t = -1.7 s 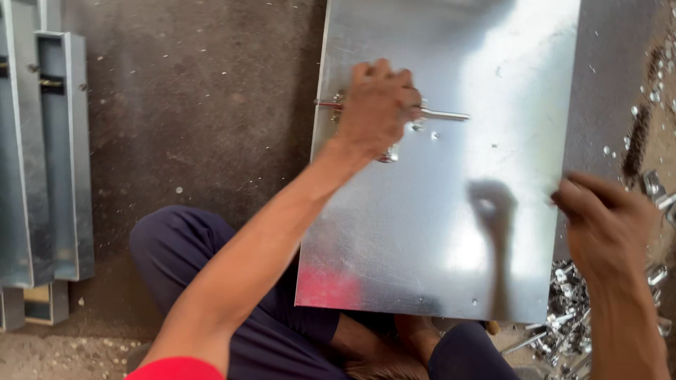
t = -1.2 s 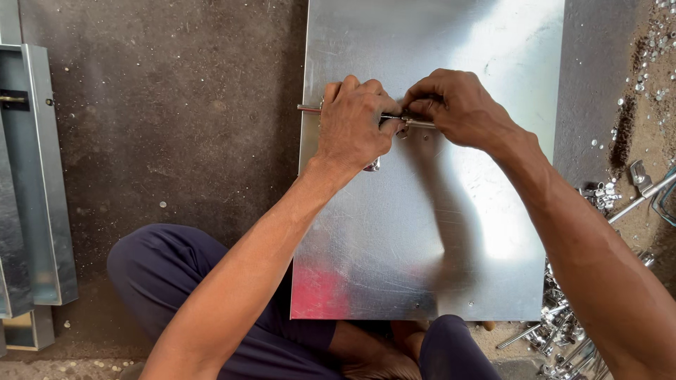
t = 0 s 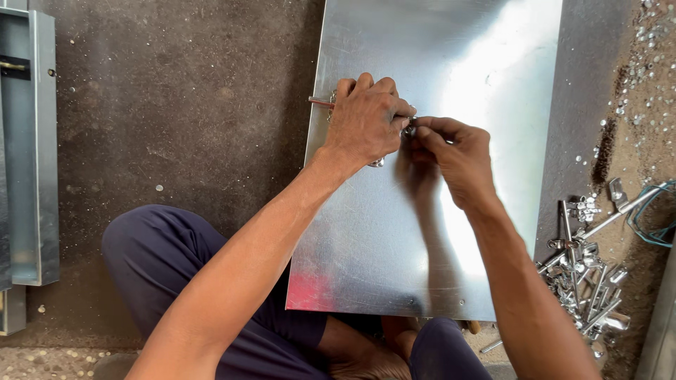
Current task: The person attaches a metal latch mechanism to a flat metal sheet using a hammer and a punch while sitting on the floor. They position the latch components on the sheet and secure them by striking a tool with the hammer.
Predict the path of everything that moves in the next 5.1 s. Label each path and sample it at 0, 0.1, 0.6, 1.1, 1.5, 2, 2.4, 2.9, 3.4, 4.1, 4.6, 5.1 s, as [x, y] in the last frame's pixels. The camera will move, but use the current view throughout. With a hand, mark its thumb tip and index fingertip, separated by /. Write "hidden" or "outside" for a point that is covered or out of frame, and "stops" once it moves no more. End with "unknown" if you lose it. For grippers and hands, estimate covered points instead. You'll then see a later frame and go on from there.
galvanized metal door panel: [423, 148] [423, 148] [423, 148] [436, 139] [480, 171] [616, 194] [430, 147] [416, 104] [417, 51] [395, 98] [404, 98] [409, 97]
steel sliding latch bolt: [382, 114] [383, 115] [384, 112] [382, 113] [502, 136] [470, 220] [450, 273] [444, 244] [424, 164] [390, 238] [393, 227] [390, 232]
wooden-handled hammer: hidden hidden hidden hidden hidden outside outside outside outside [484, 327] [570, 304] [606, 351]
left hand: [407, 124]/[410, 119] [406, 124]/[408, 119] [404, 124]/[408, 118] [345, 142]/[308, 106] [488, 285]/[480, 113] outside [373, 337]/[389, 321] [390, 136]/[407, 129] [377, 92]/[405, 84] [360, 151]/[379, 154] stops
right hand: [420, 129]/[417, 123] [422, 128]/[431, 116] [415, 125]/[434, 112] [423, 125]/[419, 109] [543, 136]/[549, 109] [561, 236]/[545, 215] [466, 222]/[438, 212] [424, 254]/[450, 206] [387, 206]/[416, 167] [491, 356]/[492, 351] [485, 282]/[470, 273] [496, 272]/[474, 274]

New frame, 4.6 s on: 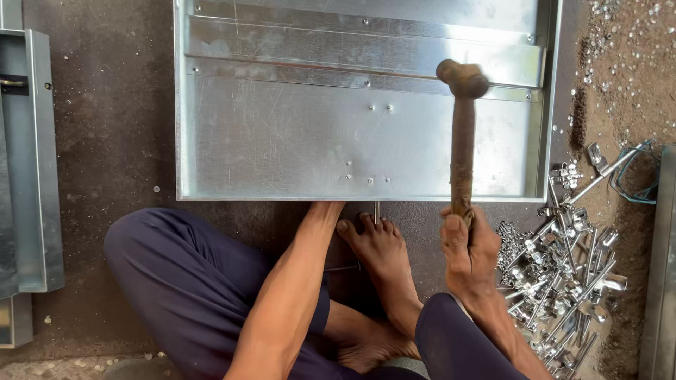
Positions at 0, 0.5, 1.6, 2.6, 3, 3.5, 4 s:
galvanized metal door panel: [364, 90] [368, 88] [404, 86] [413, 81] [433, 73] [435, 75] [433, 79]
steel sliding latch bolt: [377, 211] [375, 216] [415, 217] [420, 207] stops
wooden-handled hammer: [463, 148] [509, 195] [515, 153] [511, 142] [514, 139] [550, 205] [486, 228]
left hand: [335, 139]/[350, 142] [337, 139]/[351, 142] [376, 157]/[387, 163] [424, 228]/[445, 166] [371, 176]/[429, 147] stops
right hand: [452, 221]/[442, 224] [462, 216]/[448, 228] [483, 207]/[502, 206] [495, 207]/[498, 209] [479, 210]/[466, 222] [498, 215]/[481, 230] [475, 238]/[465, 252]

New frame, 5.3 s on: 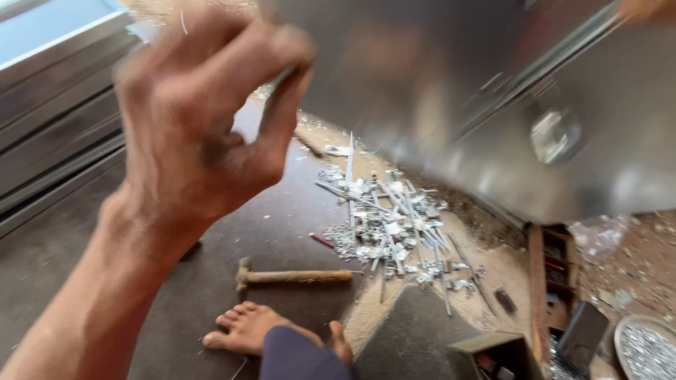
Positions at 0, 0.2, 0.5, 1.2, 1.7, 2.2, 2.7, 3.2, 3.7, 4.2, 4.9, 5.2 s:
galvanized metal door panel: [486, 95] [569, 42] [525, 81] [427, 74] stops
galvanized metal door panel: [48, 26] [48, 26] [48, 26] outside outside outside [117, 163] [67, 215] [142, 241] [158, 228] [164, 222] [164, 222]
steel sliding latch bolt: [549, 121] [581, 12] hidden hidden hidden hidden hidden hidden hidden hidden hidden hidden
left hand: [290, 83]/[295, 64] [299, 185]/[308, 166] [240, 240]/[242, 211] [197, 249]/[197, 234] [156, 347]/[161, 336] [213, 316]/[217, 305] [137, 280]/[154, 255] [3, 272]/[51, 264] [168, 328]/[168, 320] [184, 319]/[170, 311] [314, 222]/[325, 231] [351, 247]/[340, 224]
right hand: [212, 343]/[217, 323] [210, 338]/[201, 323] [213, 341]/[192, 333] [266, 263]/[253, 257] [2, 100]/outside outside [205, 153]/[225, 158] [164, 249]/[152, 212] [285, 228]/[295, 225] [304, 229]/[307, 229] [367, 240]/[367, 226] [381, 233]/[379, 237]

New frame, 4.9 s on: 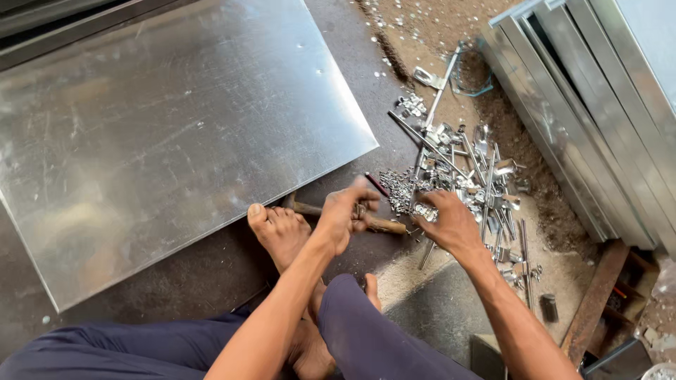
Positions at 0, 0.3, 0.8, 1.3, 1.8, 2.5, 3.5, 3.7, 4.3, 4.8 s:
steel sliding latch bolt: hidden hidden hidden hidden hidden hidden [331, 145] [284, 142] [317, 150] [266, 241]
wooden-handled hammer: [346, 216] [346, 216] [346, 216] [364, 222] [404, 221] [404, 258] stops
small steel guide bracket: hidden hidden hidden hidden hidden hidden [218, 191] [213, 183] [273, 179] [273, 261]
left hand: [367, 185]/[373, 196] [403, 233]/[398, 200] [375, 232]/[372, 221] [343, 193]/[346, 184] [360, 193]/[352, 186] [363, 204]/[368, 196] [214, 189]/[211, 178] [213, 185]/[211, 177] [243, 159]/[240, 150] [230, 164]/[238, 160]
right hand: [413, 219]/[419, 203] [435, 220]/[428, 221] [461, 244]/[463, 237] [384, 242]/[389, 224] [410, 251]/[406, 228] [450, 259]/[448, 262] [336, 168]/[334, 174] [285, 163]/[282, 173] [333, 164]/[327, 171] [295, 232]/[293, 240]

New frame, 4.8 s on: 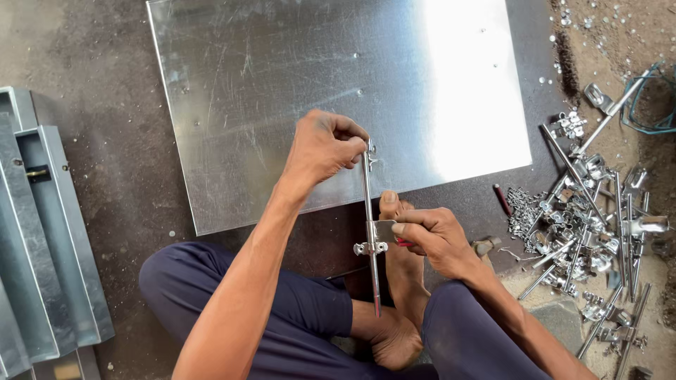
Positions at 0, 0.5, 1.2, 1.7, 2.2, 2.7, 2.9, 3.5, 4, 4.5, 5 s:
steel sliding latch bolt: [372, 230] [420, 157] [361, 160] [357, 171] [356, 165] [357, 165] [359, 167] [359, 166] [360, 170] [357, 174] [359, 177]
dark red pencil: [503, 201] [503, 201] [503, 201] [503, 201] [503, 201] [503, 201] [503, 201] [503, 201] [503, 201] [503, 214] [482, 218]
small steel guide bracket: [370, 248] [401, 168] [357, 181] [361, 185] [360, 180] [361, 181] [362, 181] [360, 182] [362, 185] stops
small steel guide bracket: [367, 148] [433, 138] [362, 152] [354, 155] [354, 149] [355, 148] [360, 150] [364, 151] [361, 122] [354, 124] [354, 124]
left hand: [360, 142]/[366, 137] [370, 170]/[365, 147] [339, 202]/[338, 185] [350, 195]/[349, 182] [349, 187]/[348, 176] [345, 164]/[341, 154] [359, 140]/[343, 125] [368, 137]/[337, 109] [361, 110]/[336, 86] [352, 179]/[344, 100] [360, 185]/[355, 108]
right hand: [401, 228]/[393, 232] [444, 182]/[427, 185] [387, 174]/[377, 162] [385, 182]/[363, 158] [381, 180]/[367, 153] [383, 183]/[369, 152] [383, 185]/[371, 153] [382, 183]/[372, 152] [383, 185]/[372, 156] [510, 209]/[520, 204] [467, 221]/[470, 214]

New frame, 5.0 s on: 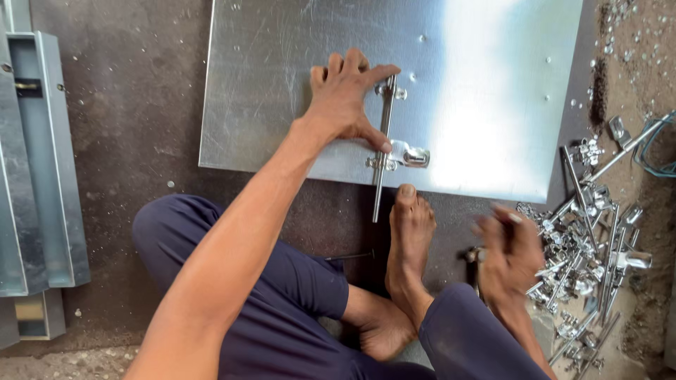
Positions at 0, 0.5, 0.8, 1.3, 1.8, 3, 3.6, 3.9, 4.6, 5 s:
dark red pencil: [509, 216] [400, 165] [392, 164] [372, 163] [404, 87] [446, 149] [402, 168] [426, 171] [428, 154] [466, 182]
small steel latch staple: hidden hidden hidden hidden hidden hidden [370, 150] [408, 157] stops
left hand: [384, 159]/[396, 72] [381, 157]/[390, 70] [382, 157]/[390, 71] [381, 153]/[392, 72] [380, 155]/[391, 73] [384, 154]/[378, 74] [377, 127]/[367, 117] [390, 149]/[383, 132] [404, 165]/[407, 148] [404, 173]/[408, 130]
right hand: [493, 216]/[495, 210] [402, 171]/[404, 156] [396, 169]/[398, 156] [376, 171]/[375, 156] [413, 86]/[412, 83] [457, 140]/[450, 136] [415, 177]/[408, 171] [432, 170]/[434, 161] [429, 157]/[431, 149] [458, 183]/[458, 173]

